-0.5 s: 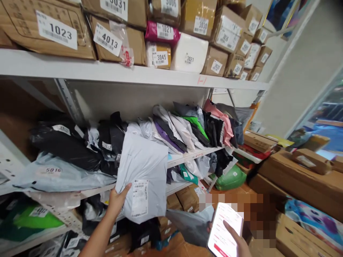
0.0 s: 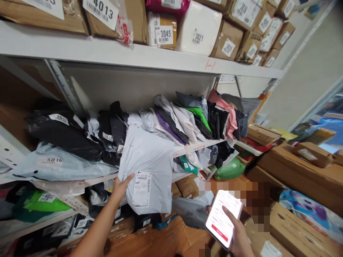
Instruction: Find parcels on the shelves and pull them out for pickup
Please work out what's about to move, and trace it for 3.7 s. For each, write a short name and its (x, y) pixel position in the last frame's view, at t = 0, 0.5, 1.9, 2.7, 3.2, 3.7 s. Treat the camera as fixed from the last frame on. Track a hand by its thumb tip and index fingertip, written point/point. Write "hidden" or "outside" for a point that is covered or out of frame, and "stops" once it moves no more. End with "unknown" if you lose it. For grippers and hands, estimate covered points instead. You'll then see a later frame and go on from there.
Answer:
smartphone: (223, 218) (220, 213) (212, 206) (217, 213) (217, 208) (171, 166)
wide light gray mailer bag: (147, 170) (146, 169) (146, 167) (147, 167) (146, 166) (140, 159)
blue-gray mailer bag labeled 5004: (192, 211) (190, 207) (184, 205) (184, 212) (180, 217) (159, 204)
right hand: (219, 206)/(215, 202) (215, 201)/(213, 199) (207, 196)/(205, 196) (213, 202)/(210, 202) (215, 201)/(210, 198) (170, 163)/(167, 161)

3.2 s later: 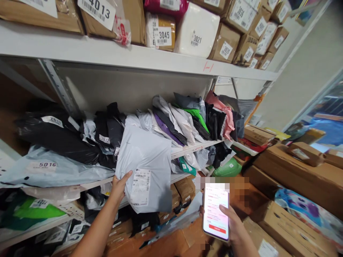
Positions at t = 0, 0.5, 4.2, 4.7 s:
smartphone: (216, 211) (170, 169) hidden hidden
wide light gray mailer bag: (145, 168) (138, 162) hidden (135, 155)
blue-gray mailer bag labeled 5004: (180, 221) (158, 208) hidden hidden
right hand: (215, 204)/(209, 200) (169, 165)/(166, 164) unknown

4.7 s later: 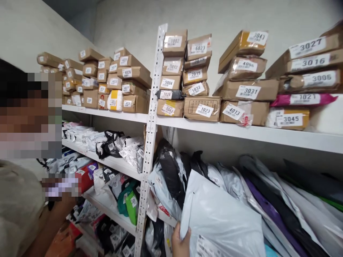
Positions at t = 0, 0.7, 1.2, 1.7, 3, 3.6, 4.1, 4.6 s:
smartphone: hidden outside outside outside (240, 224) outside outside outside
wide light gray mailer bag: (222, 220) (217, 242) (217, 241) (216, 239) (210, 223) hidden hidden outside
blue-gray mailer bag labeled 5004: hidden outside outside outside outside hidden hidden (169, 256)
left hand: (163, 195)/(163, 191) (194, 228)/(187, 222) (194, 228)/(187, 222) (194, 226)/(187, 220) (202, 234)/(203, 237) unknown

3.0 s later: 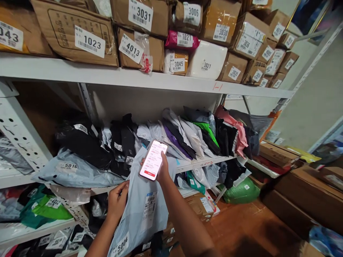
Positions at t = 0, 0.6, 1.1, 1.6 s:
smartphone: (153, 160) (177, 187) (190, 207) (198, 214)
wide light gray mailer bag: (137, 171) hidden hidden (144, 229)
blue-gray mailer bag labeled 5004: (142, 213) hidden hidden (107, 217)
right hand: (161, 150)/(149, 153) (187, 170)/(172, 176) (191, 227)/(191, 199) (201, 236)/(198, 205)

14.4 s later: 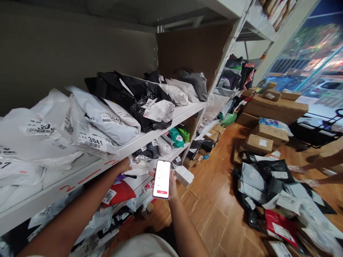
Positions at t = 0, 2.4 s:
smartphone: (162, 179) outside
left hand: (134, 163)/(132, 159) outside
right hand: (171, 168)/(154, 169) (133, 256)/(126, 249)

